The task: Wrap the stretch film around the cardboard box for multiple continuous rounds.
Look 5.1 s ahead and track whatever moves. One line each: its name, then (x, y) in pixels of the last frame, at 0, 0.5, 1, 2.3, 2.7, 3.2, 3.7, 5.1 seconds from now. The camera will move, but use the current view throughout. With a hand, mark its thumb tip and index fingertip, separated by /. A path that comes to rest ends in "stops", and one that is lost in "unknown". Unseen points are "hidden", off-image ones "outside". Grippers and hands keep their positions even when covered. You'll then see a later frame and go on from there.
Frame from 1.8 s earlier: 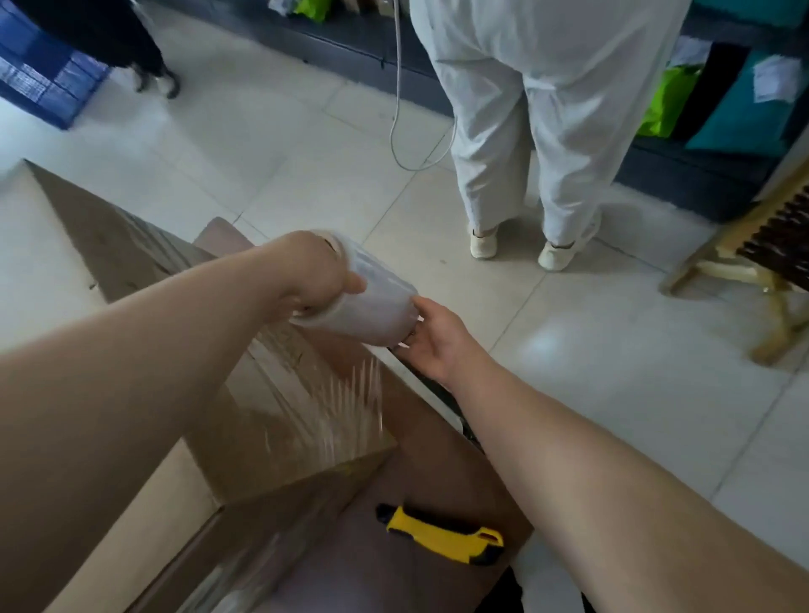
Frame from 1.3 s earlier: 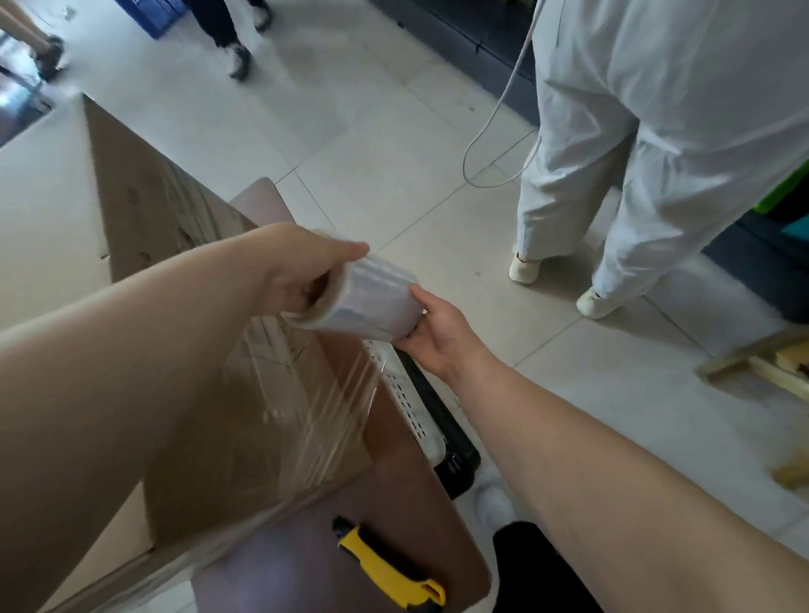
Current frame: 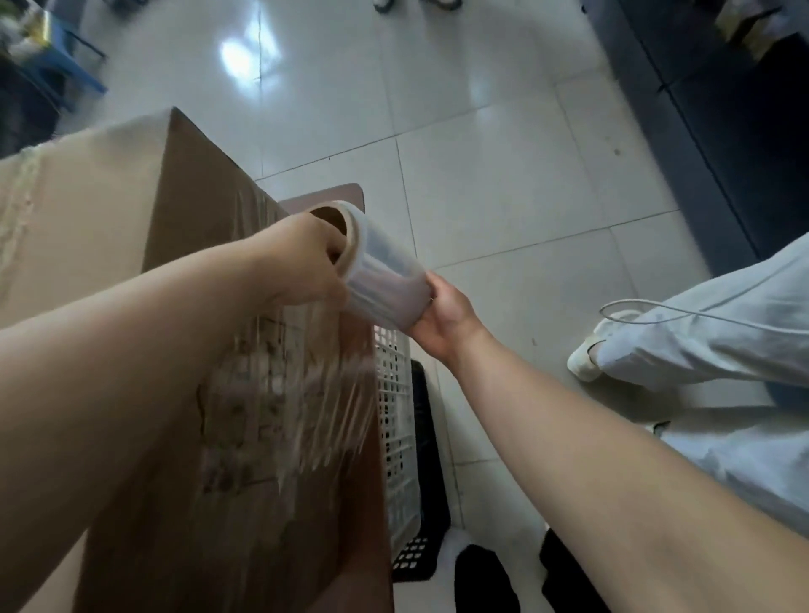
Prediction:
roll of clear stretch film: (370, 268) (358, 226) (341, 209) (277, 140) (262, 148) (231, 153) (186, 163) (94, 231)
left hand: (350, 297)/(339, 284) (350, 226)/(332, 227) (355, 160)/(335, 173) (288, 113)/(263, 117) (257, 113)/(247, 129) (217, 92)/(217, 119) (188, 137)/(179, 149) (89, 212)/(62, 204)
right hand: (425, 275)/(395, 277) (406, 255)/(386, 251) (392, 226)/(368, 225) (329, 164)/(304, 166) (312, 166)/(288, 164) (277, 163)/(261, 167) (235, 171)/(220, 177) (149, 240)/(148, 254)

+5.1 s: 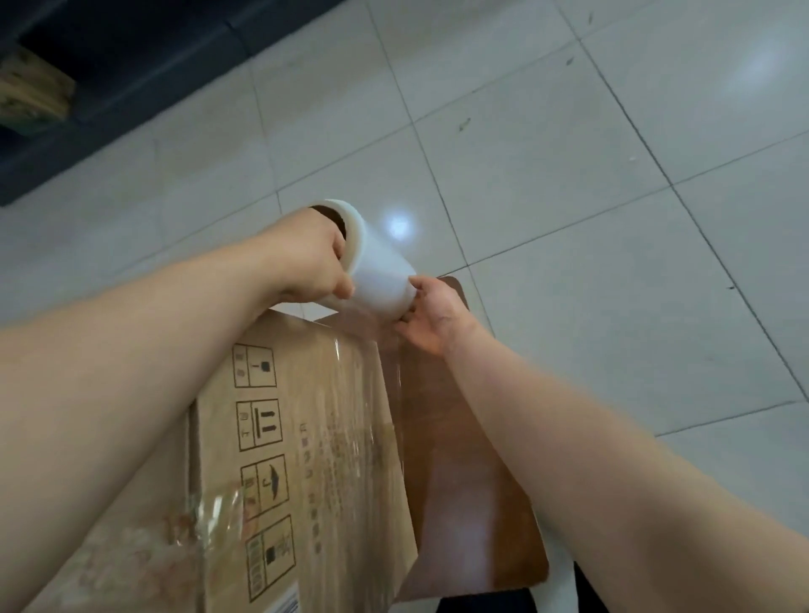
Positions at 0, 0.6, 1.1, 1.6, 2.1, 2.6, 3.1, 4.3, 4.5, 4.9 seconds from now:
roll of clear stretch film: (362, 262) (332, 242) (302, 242) (270, 220) (233, 241) (196, 263) (157, 280) (77, 323) (76, 335) (37, 355)
left hand: (352, 292)/(331, 286) (344, 249)/(317, 251) (306, 203)/(264, 230) (286, 211)/(262, 219) (237, 212)/(211, 234) (169, 201)/(164, 243) (157, 255)/(143, 278) (58, 298)/(60, 301) (46, 300)/(49, 315) (12, 329)/(16, 336)
right hand: (404, 283)/(387, 286) (383, 264)/(369, 270) (357, 241)/(341, 251) (316, 220)/(305, 241) (288, 238)/(283, 257) (235, 246)/(231, 262) (203, 271)/(202, 286) (140, 319)/(132, 324) (126, 324)/(127, 341) (116, 340)/(113, 354)

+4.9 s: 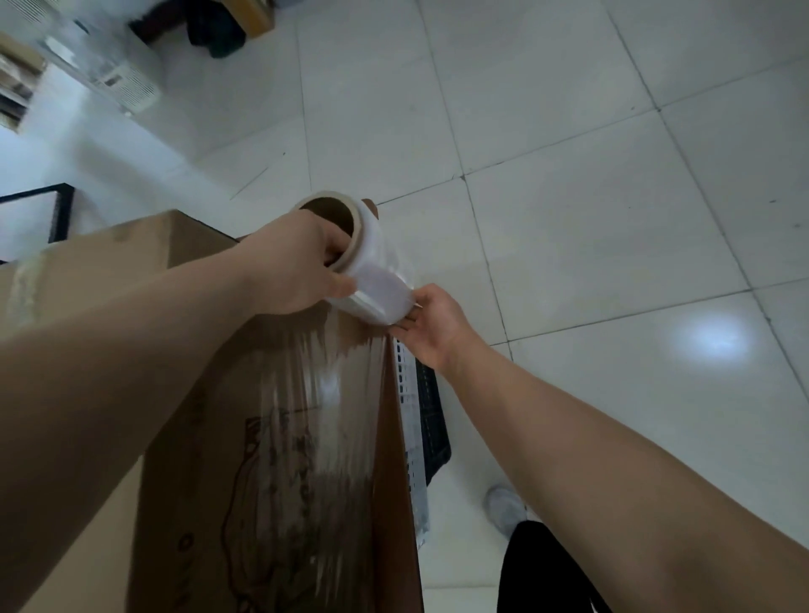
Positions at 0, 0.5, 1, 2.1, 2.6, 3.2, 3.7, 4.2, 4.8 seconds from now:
roll of clear stretch film: (360, 260) (349, 252) (325, 214) (230, 203) (191, 224) (150, 243) (112, 258) (92, 286) (73, 302)
left hand: (359, 284)/(361, 271) (375, 202)/(348, 230) (329, 211)/(315, 212) (232, 188)/(215, 195) (184, 197)/(162, 218) (135, 212)/(125, 235) (96, 223)/(79, 241) (87, 258)/(59, 284) (70, 282)/(46, 299)
right hand: (406, 301)/(392, 297) (388, 253)/(372, 262) (372, 224)/(359, 231) (278, 212)/(271, 232) (236, 217)/(228, 242) (193, 233)/(190, 256) (166, 252)/(171, 279) (142, 276)/(152, 298) (131, 292)/(126, 298)

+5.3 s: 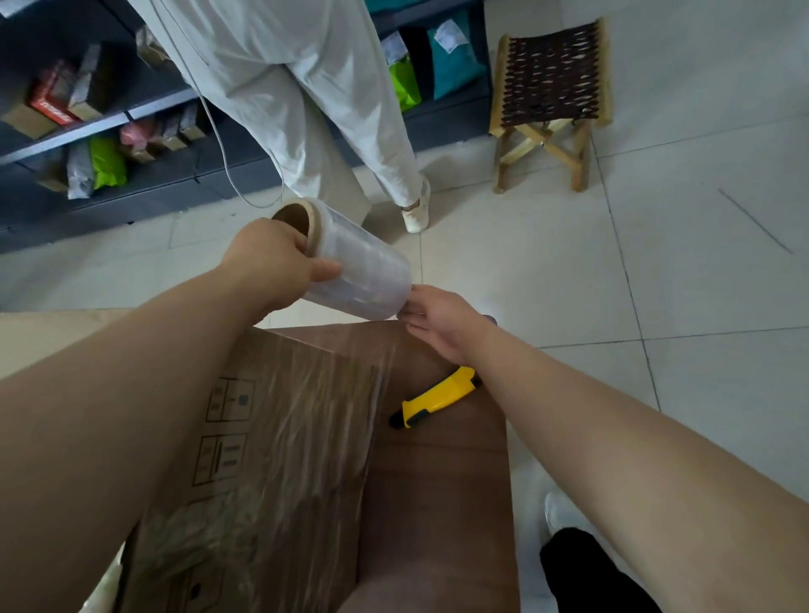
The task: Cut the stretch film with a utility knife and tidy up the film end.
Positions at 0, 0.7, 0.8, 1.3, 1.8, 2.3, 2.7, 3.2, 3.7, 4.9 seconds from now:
roll of clear stretch film: (346, 260) (347, 265) (348, 265) (344, 268) (347, 268) (336, 263) (341, 266) (326, 258) (345, 265) (328, 249)
yellow and black utility knife: (440, 396) (465, 354) (480, 353) (496, 342) (438, 307) (400, 308) (396, 305) (414, 300) (404, 312) (428, 320)
left hand: (346, 265)/(309, 279) (347, 263)/(320, 267) (346, 262)/(316, 271) (344, 260)/(308, 277) (346, 257)/(313, 274) (337, 254)/(302, 273) (341, 258)/(305, 276) (329, 252)/(296, 268) (340, 252)/(311, 273) (326, 238)/(301, 257)
right hand: (400, 302)/(392, 302) (474, 355)/(479, 362) (492, 345)/(480, 364) (493, 345)/(498, 366) (451, 314)/(474, 326) (396, 312)/(424, 304) (395, 315)/(427, 307) (420, 308)/(444, 311) (399, 315)/(427, 307) (429, 318)/(446, 313)

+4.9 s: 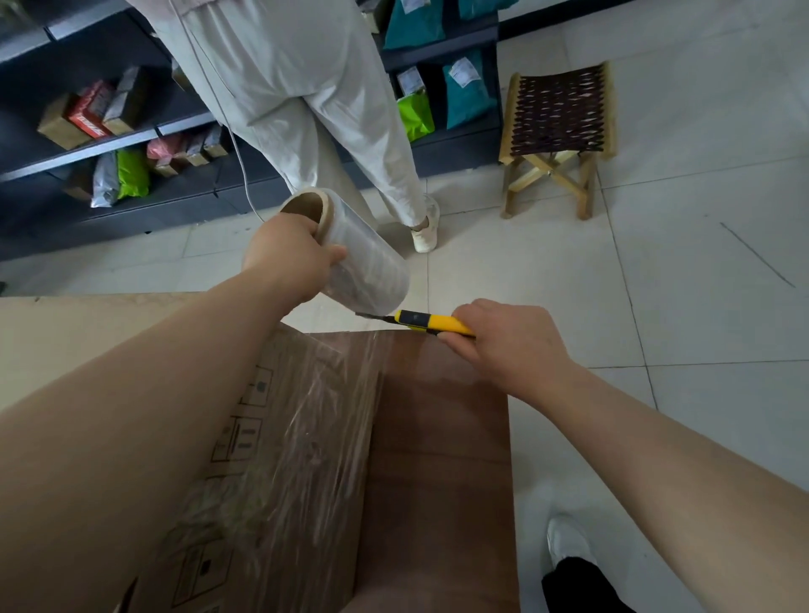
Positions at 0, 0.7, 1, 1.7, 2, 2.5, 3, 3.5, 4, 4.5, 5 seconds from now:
roll of clear stretch film: (348, 253) (345, 252) (353, 243) (402, 291) (428, 388) (425, 475) (410, 502) stops
yellow and black utility knife: (437, 325) (448, 334) (455, 346) (528, 327) (522, 354) (467, 402) (439, 428) stops
left hand: (346, 243)/(321, 259) (343, 243)/(318, 264) (343, 230)/(326, 249) (392, 289)/(360, 305) (415, 403)/(409, 394) (415, 531)/(417, 529) (386, 569)/(401, 532) (307, 299)/(312, 280) (277, 285)/(283, 289) (288, 288)/(297, 292) (280, 288)/(292, 295)
right hand: (439, 323)/(455, 320) (448, 335)/(467, 333) (456, 345)/(457, 336) (539, 351)/(542, 353) (525, 363)/(518, 373) (480, 425)/(484, 402) (463, 426)/(452, 415) (376, 325)/(359, 315) (333, 322)/(328, 318) (298, 318)/(290, 314) (337, 311)/(308, 307)

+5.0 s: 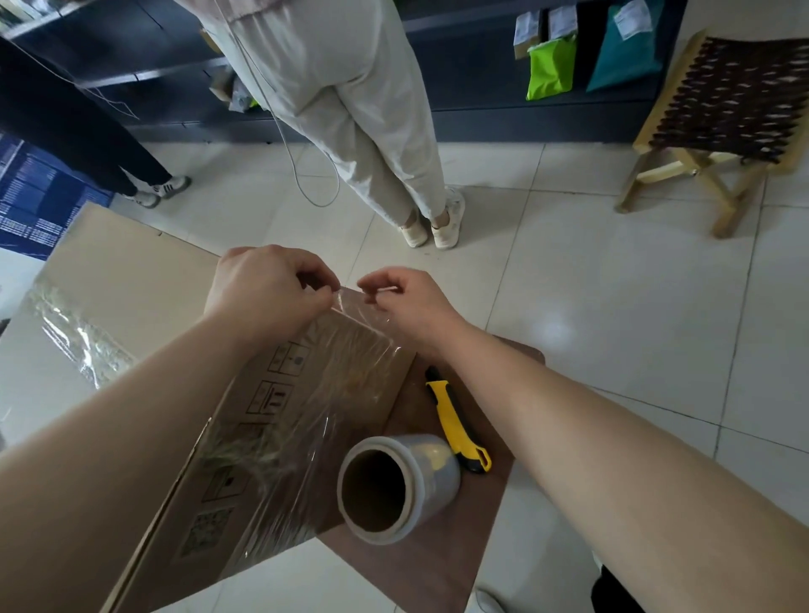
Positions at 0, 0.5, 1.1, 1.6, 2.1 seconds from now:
left hand: (331, 279)/(339, 289) (332, 278)/(339, 288) (325, 273)/(338, 280) (324, 267)/(336, 271) (254, 255)/(267, 236)
right hand: (383, 301)/(360, 289) (416, 347)/(384, 314) (394, 353)/(369, 324) (346, 305)/(314, 301) (323, 326)/(325, 285)

